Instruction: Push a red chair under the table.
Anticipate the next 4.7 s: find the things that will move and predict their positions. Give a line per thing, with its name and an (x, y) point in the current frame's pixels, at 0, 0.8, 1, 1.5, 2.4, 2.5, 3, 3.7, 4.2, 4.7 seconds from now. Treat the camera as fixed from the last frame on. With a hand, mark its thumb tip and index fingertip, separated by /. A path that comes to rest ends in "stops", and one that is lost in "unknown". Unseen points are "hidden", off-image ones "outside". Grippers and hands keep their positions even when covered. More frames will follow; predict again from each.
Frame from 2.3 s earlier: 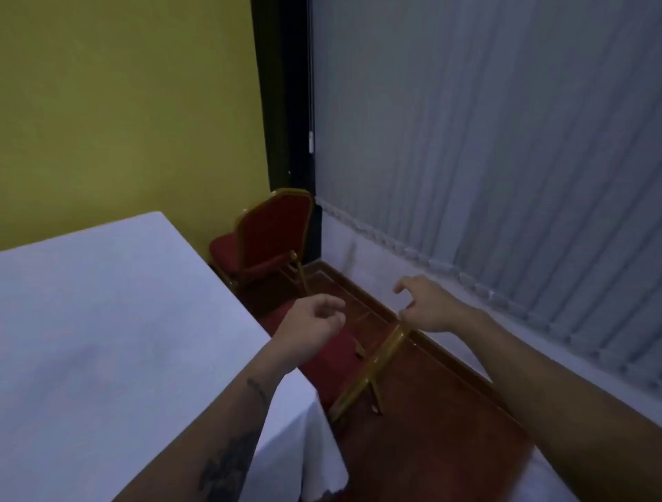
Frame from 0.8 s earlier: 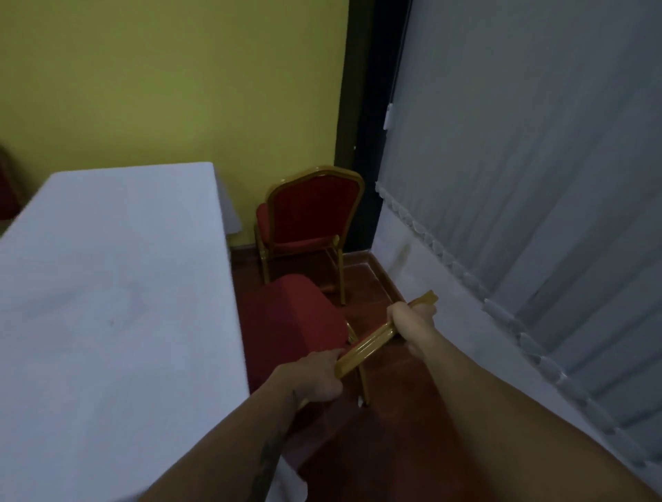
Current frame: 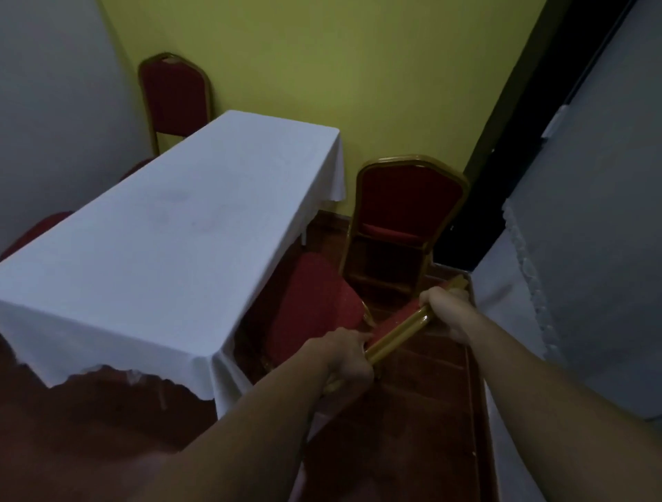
red chair with gold frame: (336, 323) (350, 309) (353, 309) (353, 291) (338, 286) (338, 270) stops
left hand: (375, 382)/(376, 336) (398, 336)/(387, 309) (396, 333)/(381, 306) (393, 313)/(378, 287) (368, 248)/(356, 243) (374, 222)/(366, 216) (419, 158)/(421, 157) (419, 165)/(415, 165) (444, 181)/(436, 177) (412, 202)/(407, 202)
right hand: (417, 303)/(430, 298) (412, 268)/(418, 257) (408, 265)/(417, 250) (399, 246)/(406, 232) (386, 198)/(389, 208) (404, 191)/(409, 192) (456, 170)/(449, 157) (447, 181)/(432, 177) (470, 182)/(462, 182) (477, 169)/(474, 174)

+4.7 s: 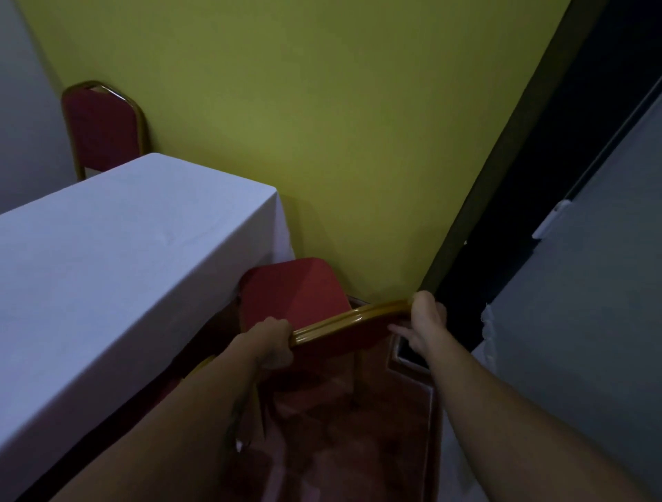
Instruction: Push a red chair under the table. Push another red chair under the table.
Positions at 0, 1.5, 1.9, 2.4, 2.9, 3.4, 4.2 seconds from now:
red chair with gold frame: (316, 319) (281, 309) (274, 299) (277, 297) (262, 295) stops
left hand: (286, 357)/(288, 345) (322, 333)/(318, 327) (297, 318)/(292, 310) (294, 315)/(291, 309) (261, 292)/(252, 283) outside unknown
right hand: (410, 303)/(412, 302) (347, 254)/(345, 255) (326, 246)/(326, 243) (323, 241)/(326, 243) (289, 234)/(296, 213) outside unknown

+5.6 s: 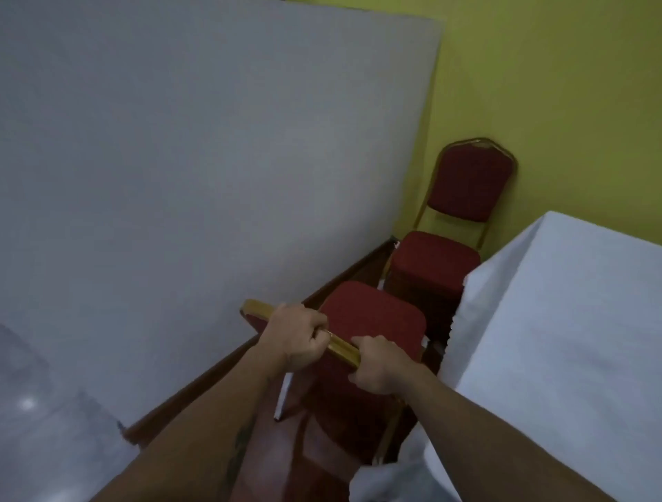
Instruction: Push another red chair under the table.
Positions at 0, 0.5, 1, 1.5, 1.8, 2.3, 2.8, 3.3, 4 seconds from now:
red chair with gold frame: (352, 336) (347, 330) (366, 337) (357, 308) (353, 306) (349, 317) (351, 319) (358, 318) (388, 314)
left hand: (323, 331)/(319, 340) (331, 318)/(315, 331) (342, 306)/(327, 315) (336, 269)/(327, 279) (303, 254)/(296, 247) (316, 260)/(306, 258) (313, 248)/(321, 252) (332, 253)/(330, 238) (373, 239)/(375, 228)
right hand: (350, 376)/(347, 351) (358, 371)/(352, 368) (358, 367)/(355, 362) (344, 327)/(349, 325) (346, 326)/(357, 326) (314, 317)/(334, 320) (290, 299)/(304, 302) (299, 293)/(316, 298) (345, 274)/(356, 283)

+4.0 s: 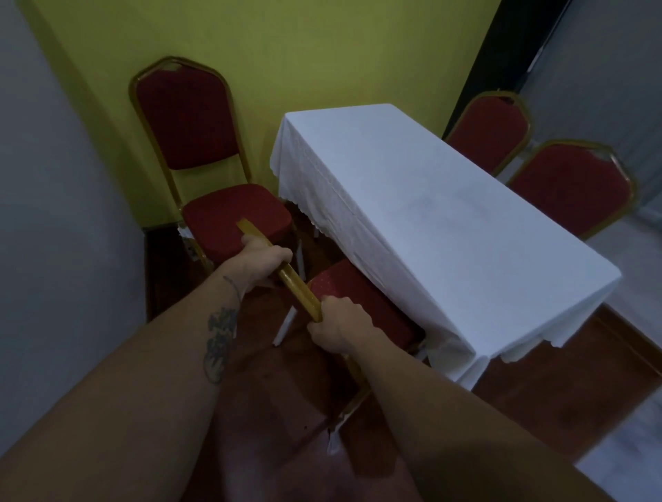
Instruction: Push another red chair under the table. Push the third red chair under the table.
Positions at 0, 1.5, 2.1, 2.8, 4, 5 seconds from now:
red chair with gold frame: (336, 305) hidden hidden hidden hidden (339, 259)
red chair with gold frame: (215, 188) (215, 188) (215, 188) (213, 170) (226, 174) (259, 175)
left hand: (289, 258)/(256, 244) (105, 83)/(113, 86) (109, 47)/(122, 56) (148, 96)/(146, 96) (116, 86)/(123, 87) (211, 125)/(211, 132)
right hand: (309, 323)/(320, 317) (181, 108)/(188, 95) (167, 67)/(174, 65) (144, 60)/(177, 79) (138, 116)/(177, 113) (203, 147)/(207, 137)

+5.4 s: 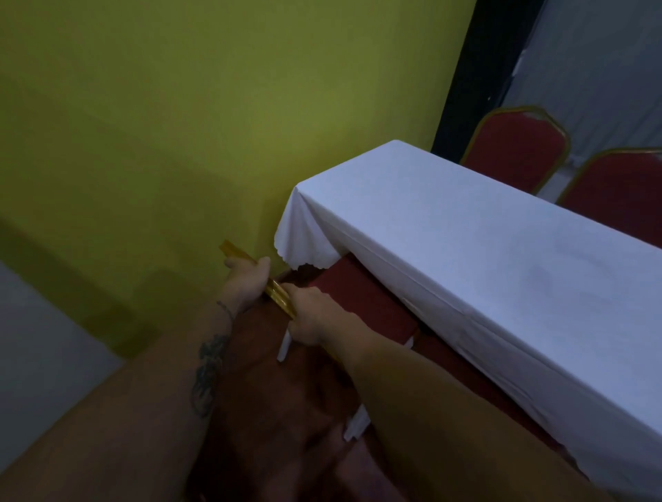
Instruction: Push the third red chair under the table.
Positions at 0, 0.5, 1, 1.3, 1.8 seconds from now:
red chair with gold frame: (481, 388) (491, 420) (484, 416) (484, 414) (449, 437)
red chair with gold frame: (326, 305) (337, 330) (345, 316) stops
left hand: (266, 258)/(237, 264) (298, 348)/(312, 313) (308, 306)/(309, 304) (313, 309)/(312, 308) (340, 330)/(350, 322)
right hand: (291, 326)/(281, 292) (392, 388)/(400, 380) (389, 373)/(400, 373) (385, 369)/(396, 366) (401, 366)/(405, 363)

